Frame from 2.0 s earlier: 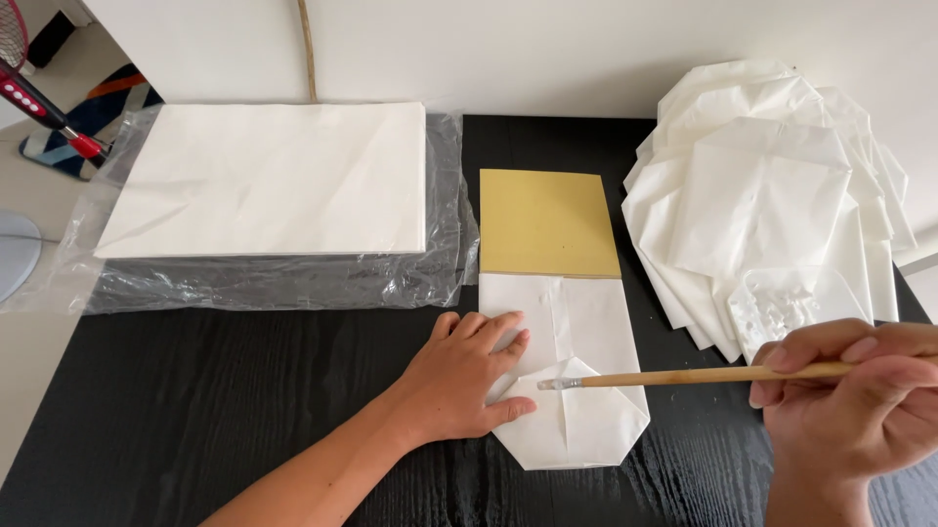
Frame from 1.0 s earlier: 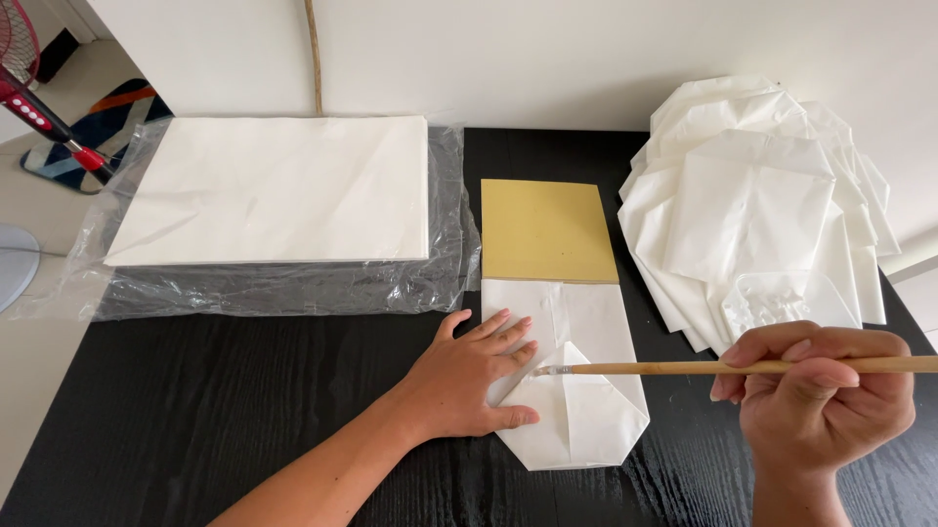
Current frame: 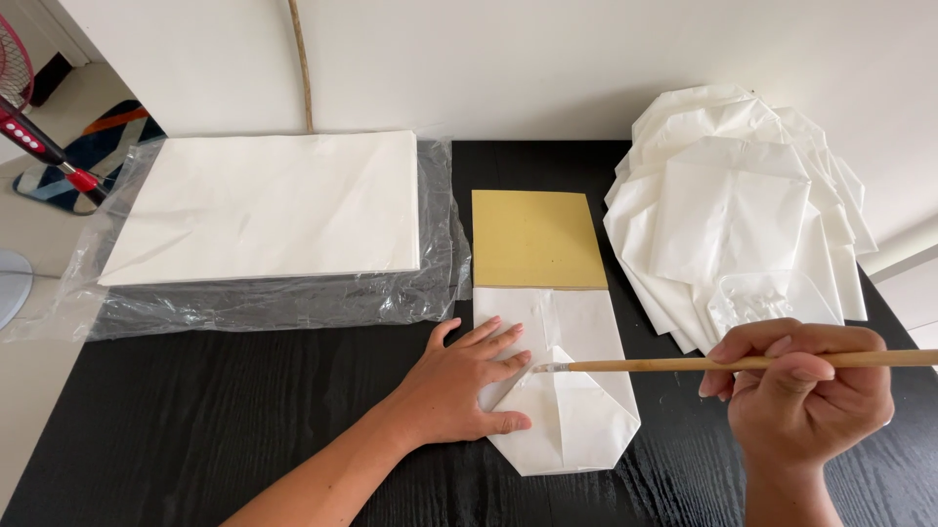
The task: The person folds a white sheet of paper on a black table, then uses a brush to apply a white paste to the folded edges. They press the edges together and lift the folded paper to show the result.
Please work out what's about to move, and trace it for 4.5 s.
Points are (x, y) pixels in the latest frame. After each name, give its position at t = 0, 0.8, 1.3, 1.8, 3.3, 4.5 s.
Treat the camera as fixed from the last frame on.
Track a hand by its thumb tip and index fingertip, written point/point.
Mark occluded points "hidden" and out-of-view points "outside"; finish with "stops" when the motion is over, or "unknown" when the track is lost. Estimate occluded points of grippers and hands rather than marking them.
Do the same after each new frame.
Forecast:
wooden-handled paste brush: (737, 363) (740, 354) (760, 344) (754, 331) (768, 313) (790, 320)
right hand: (811, 357)/(784, 350) (810, 340)/(780, 344) (848, 321)/(806, 328) (853, 294)/(807, 313) (895, 279)/(830, 284) (909, 284)/(838, 289)

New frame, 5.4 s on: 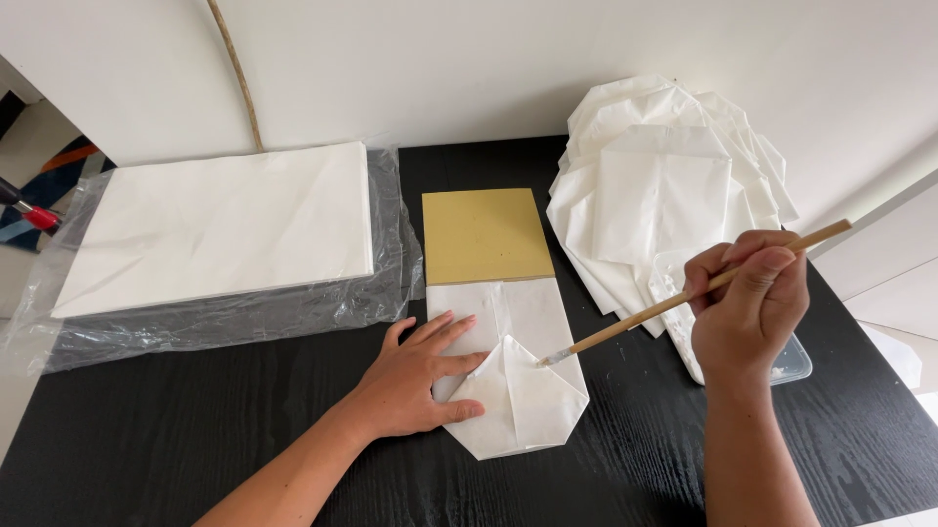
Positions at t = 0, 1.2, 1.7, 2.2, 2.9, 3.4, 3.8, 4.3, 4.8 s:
wooden-handled paste brush: (695, 294) (745, 282) (748, 283) (740, 285) (727, 284) (718, 281) (693, 288) (642, 317) (644, 329)
folded white paper bag: (506, 366) (503, 362) (506, 372) (504, 377) (502, 372) (502, 378) (506, 392) (503, 396) (505, 403)
left hand: (482, 410)/(490, 360) (503, 378)/(507, 330) (512, 432)/(506, 406) (556, 500)/(522, 392) (574, 515)/(539, 374) (542, 492)/(543, 393) (517, 500)/(528, 501) outside/(523, 526) outside/(508, 524)
right hand: (784, 248)/(732, 257) (875, 256)/(803, 247) (884, 256)/(813, 248) (884, 255)/(816, 246) (861, 252)/(803, 243) (862, 244)/(796, 240) (839, 242)/(762, 234) (693, 247)/(683, 262) (675, 279)/(658, 284)

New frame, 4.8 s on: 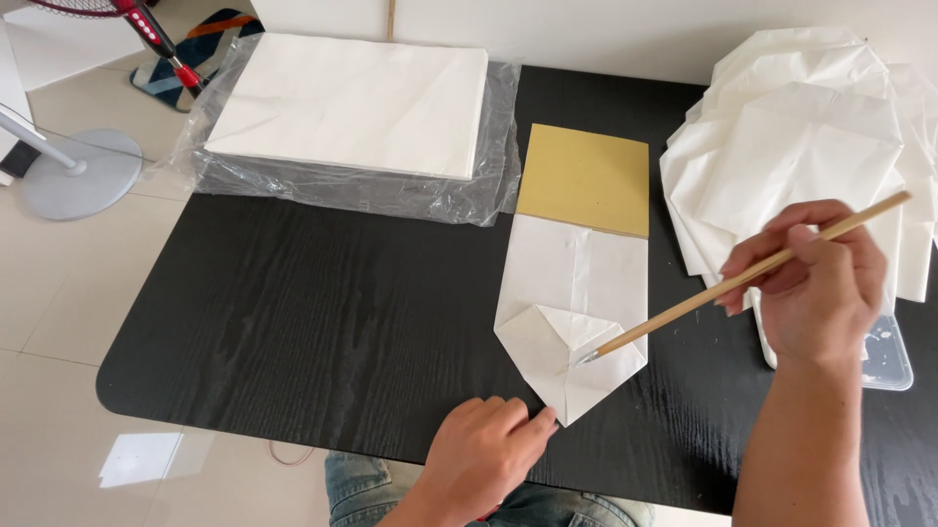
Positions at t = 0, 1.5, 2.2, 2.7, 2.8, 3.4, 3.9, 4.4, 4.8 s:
wooden-handled paste brush: (742, 280) (677, 397) (691, 390) (687, 376) (687, 379) (696, 380) (684, 379) (680, 377) (687, 386)
folded white paper bag: (573, 316) (555, 315) (554, 320) stops
left hand: (546, 422)/(548, 415) (519, 429)/(524, 421) (515, 428)/(522, 426) (519, 430)/(523, 425) stops
right hand: (796, 236)/(775, 236) (710, 396)/(718, 387) (711, 388)/(718, 381) (696, 370)/(703, 365) (693, 370)/(699, 365) (695, 367)/(700, 363) (684, 366)/(688, 363) stops

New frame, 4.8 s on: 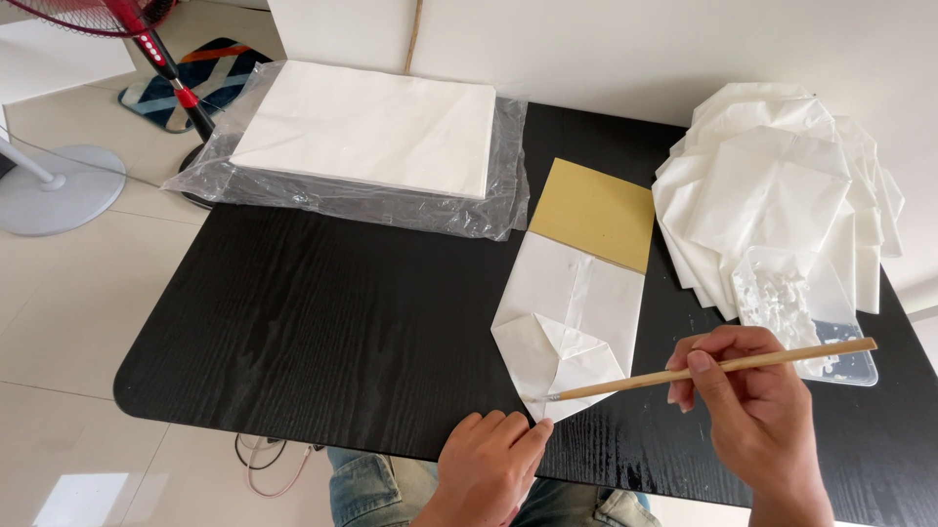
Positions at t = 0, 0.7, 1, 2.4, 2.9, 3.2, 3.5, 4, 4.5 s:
wooden-handled paste brush: (702, 372) (722, 383) (728, 395) (747, 415) (750, 445) (756, 449) (750, 438) (757, 437) (768, 459)
left hand: (546, 430)/(546, 424) (549, 421)/(527, 411) (536, 426)/(513, 359) (539, 421)/(533, 349) (538, 420)/(532, 348) (541, 420)/(533, 348) (540, 420)/(531, 348) (540, 420)/(532, 349) (545, 433)/(542, 364)
right hand: (699, 358)/(700, 353) (722, 374)/(720, 364) (726, 385)/(724, 376) (762, 410)/(761, 400) (772, 438)/(772, 429) (810, 445)/(807, 430) (775, 435)/(776, 421) (796, 435)/(799, 423) (825, 460)/(833, 451)

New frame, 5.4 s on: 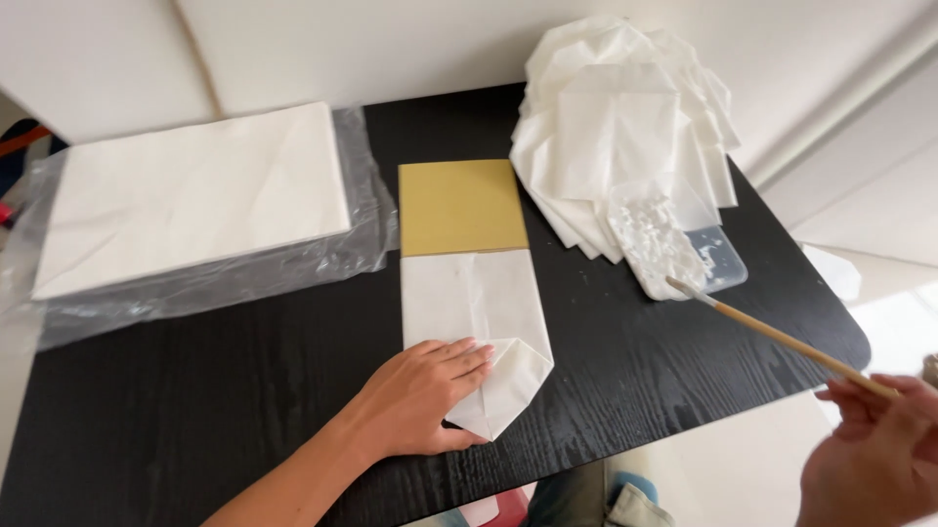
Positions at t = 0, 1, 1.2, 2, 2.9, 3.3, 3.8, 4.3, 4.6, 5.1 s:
wooden-handled paste brush: (803, 348) (837, 270) (843, 282) (733, 414) (702, 397) (706, 400) (707, 406) stops
left hand: (480, 443)/(490, 365) (500, 434)/(500, 367) (499, 434)/(503, 364) (509, 446)/(503, 364) stops
right hand: (932, 389)/(885, 381) (882, 248)/(882, 260) (891, 259)/(892, 267) (802, 403)/(794, 384) (752, 375)/(740, 370) (749, 371)/(737, 382) (761, 374)/(748, 382) stops

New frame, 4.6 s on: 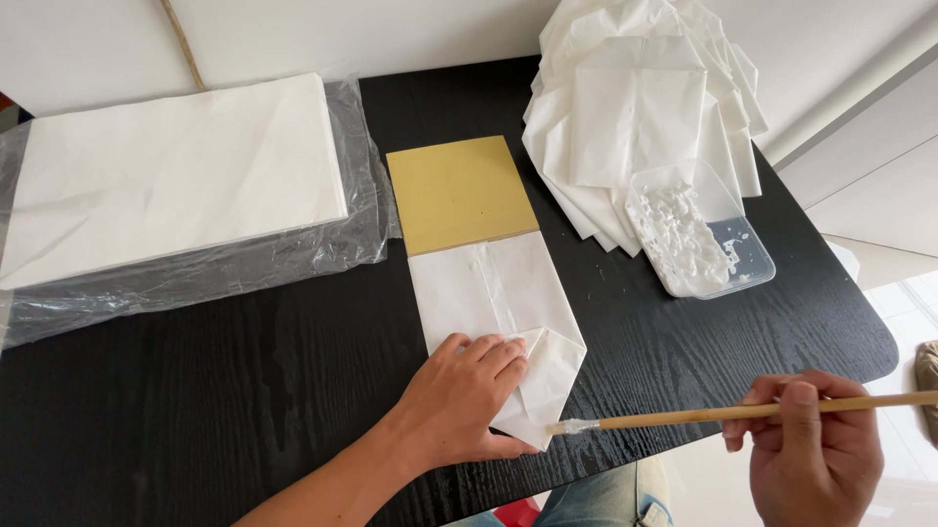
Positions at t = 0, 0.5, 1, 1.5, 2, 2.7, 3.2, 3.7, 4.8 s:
wooden-handled paste brush: (746, 411) (750, 412) (754, 414) (750, 419) (758, 416) (767, 429) (769, 418) (763, 423) (829, 361)
right hand: (802, 385)/(788, 391) (807, 387)/(794, 392) (808, 390)/(795, 396) (802, 392)/(784, 398) (804, 389)/(788, 393) (806, 399)/(801, 403) (802, 388)/(795, 393) (811, 392)/(801, 393) outside/(911, 398)

